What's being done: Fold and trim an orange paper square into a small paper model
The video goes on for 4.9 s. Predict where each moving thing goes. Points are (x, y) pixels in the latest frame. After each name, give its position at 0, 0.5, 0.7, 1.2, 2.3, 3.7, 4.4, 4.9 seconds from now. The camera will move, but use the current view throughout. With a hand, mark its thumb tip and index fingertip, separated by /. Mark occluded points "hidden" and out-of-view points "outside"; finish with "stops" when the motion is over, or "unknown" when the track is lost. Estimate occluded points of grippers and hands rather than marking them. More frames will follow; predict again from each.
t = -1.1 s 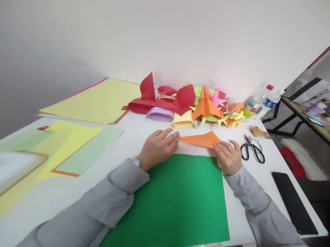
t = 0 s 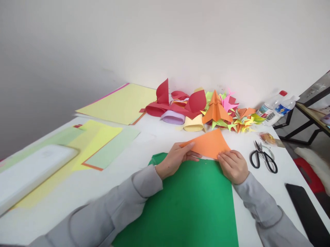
orange paper sheet: (210, 145) (210, 145) (210, 147) (203, 201) (206, 208) (203, 206) (213, 164) (218, 154)
left hand: (198, 143)/(200, 146) (197, 141)/(198, 149) (196, 142)/(197, 147) (201, 156)/(197, 163) (207, 158)/(207, 161) (203, 150)/(202, 154) (208, 160)/(208, 163) (203, 165)/(209, 150)
right hand: (221, 160)/(216, 158) (220, 160)/(216, 159) (217, 163)/(214, 161) (230, 153)/(223, 156) (206, 169)/(207, 177) (205, 169)/(205, 177) (224, 154)/(222, 155) (229, 150)/(228, 150)

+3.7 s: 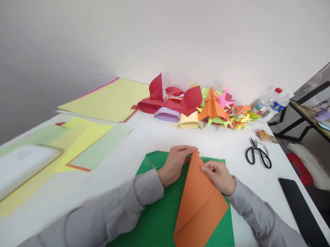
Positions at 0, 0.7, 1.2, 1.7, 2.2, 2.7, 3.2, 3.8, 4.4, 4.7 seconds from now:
orange paper sheet: (199, 204) (209, 162) (214, 152) (212, 141) (212, 144) (206, 164) (198, 194) (197, 174) (196, 175) (200, 175)
left hand: (199, 147)/(198, 151) (204, 158)/(204, 161) (199, 163)/(205, 148) (198, 151)/(200, 153) (200, 158)/(199, 155) (199, 153)/(202, 150) (202, 171)/(200, 179) (192, 156)/(197, 159) (195, 157)/(193, 164) (199, 157)/(197, 163)
right hand: (201, 167)/(202, 175) (220, 152)/(219, 152) (225, 147)/(224, 147) (235, 149)/(228, 138) (217, 155)/(217, 156) (222, 152)/(219, 159) (204, 170)/(200, 167) (218, 158)/(215, 161) (235, 142)/(233, 148) (228, 150)/(219, 149)

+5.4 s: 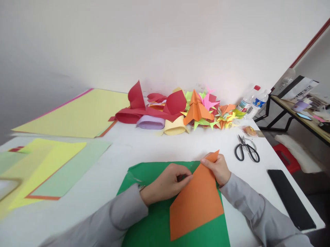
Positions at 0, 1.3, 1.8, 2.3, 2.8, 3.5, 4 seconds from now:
orange paper sheet: (197, 201) (205, 185) (194, 220) (194, 208) (207, 181) (193, 200) (190, 207)
left hand: (194, 175)/(188, 186) (185, 185)/(176, 187) (195, 173)/(182, 181) (194, 176)/(182, 183) (193, 175)/(181, 182) (196, 175)/(184, 184) (195, 175)/(181, 182)
right hand: (201, 160)/(204, 164) (221, 140)/(221, 146) (194, 166)/(196, 171) (206, 153)/(208, 158) (222, 139)/(224, 145) (200, 165)/(204, 148) (197, 166)/(200, 164)

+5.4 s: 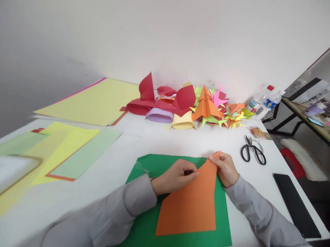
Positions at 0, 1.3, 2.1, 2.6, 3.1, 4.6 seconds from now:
orange paper sheet: (192, 202) (190, 217) (202, 190) (210, 176) (211, 176) (204, 158)
left hand: (199, 173)/(187, 179) (201, 170)/(190, 177) (200, 170)/(188, 177) (199, 166)/(187, 174) (198, 168)/(186, 175) (188, 147)/(188, 152)
right hand: (209, 157)/(210, 161) (201, 162)/(205, 169) (221, 145)/(222, 151) (232, 139)/(231, 144) (226, 142)/(227, 145) (220, 149)/(222, 134)

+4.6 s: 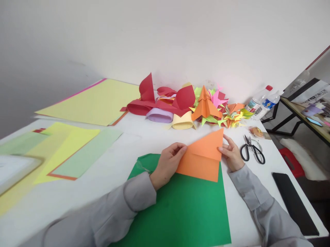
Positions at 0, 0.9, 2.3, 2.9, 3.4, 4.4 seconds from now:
orange paper sheet: (204, 157) (207, 153) (205, 146) (205, 146) (207, 145) (210, 147)
left hand: (188, 147)/(188, 151) (191, 167)/(198, 142) (196, 163)/(198, 158) (197, 161)/(194, 155) (195, 158)/(196, 158) (196, 154)/(194, 152)
right hand: (219, 148)/(222, 134) (225, 151)/(219, 142) (213, 156)/(213, 153) (213, 151)/(216, 153) (211, 156)/(214, 153) (209, 156)/(211, 156)

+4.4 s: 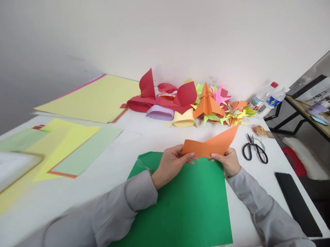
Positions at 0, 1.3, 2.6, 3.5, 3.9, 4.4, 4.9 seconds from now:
orange paper sheet: (212, 146) (216, 152) (214, 145) (208, 150) (207, 149) (208, 154) (208, 152)
left hand: (197, 153)/(196, 151) (196, 161)/(198, 159) (195, 152)/(194, 154) (201, 161)/(199, 154) (200, 156)/(198, 154) (201, 159)/(199, 156) (200, 157)/(197, 154)
right hand: (211, 155)/(212, 155) (211, 158)/(212, 154) (210, 157)/(213, 155) (207, 161)/(210, 160) (211, 153)/(210, 153) (219, 145)/(214, 148) (216, 149)/(212, 148)

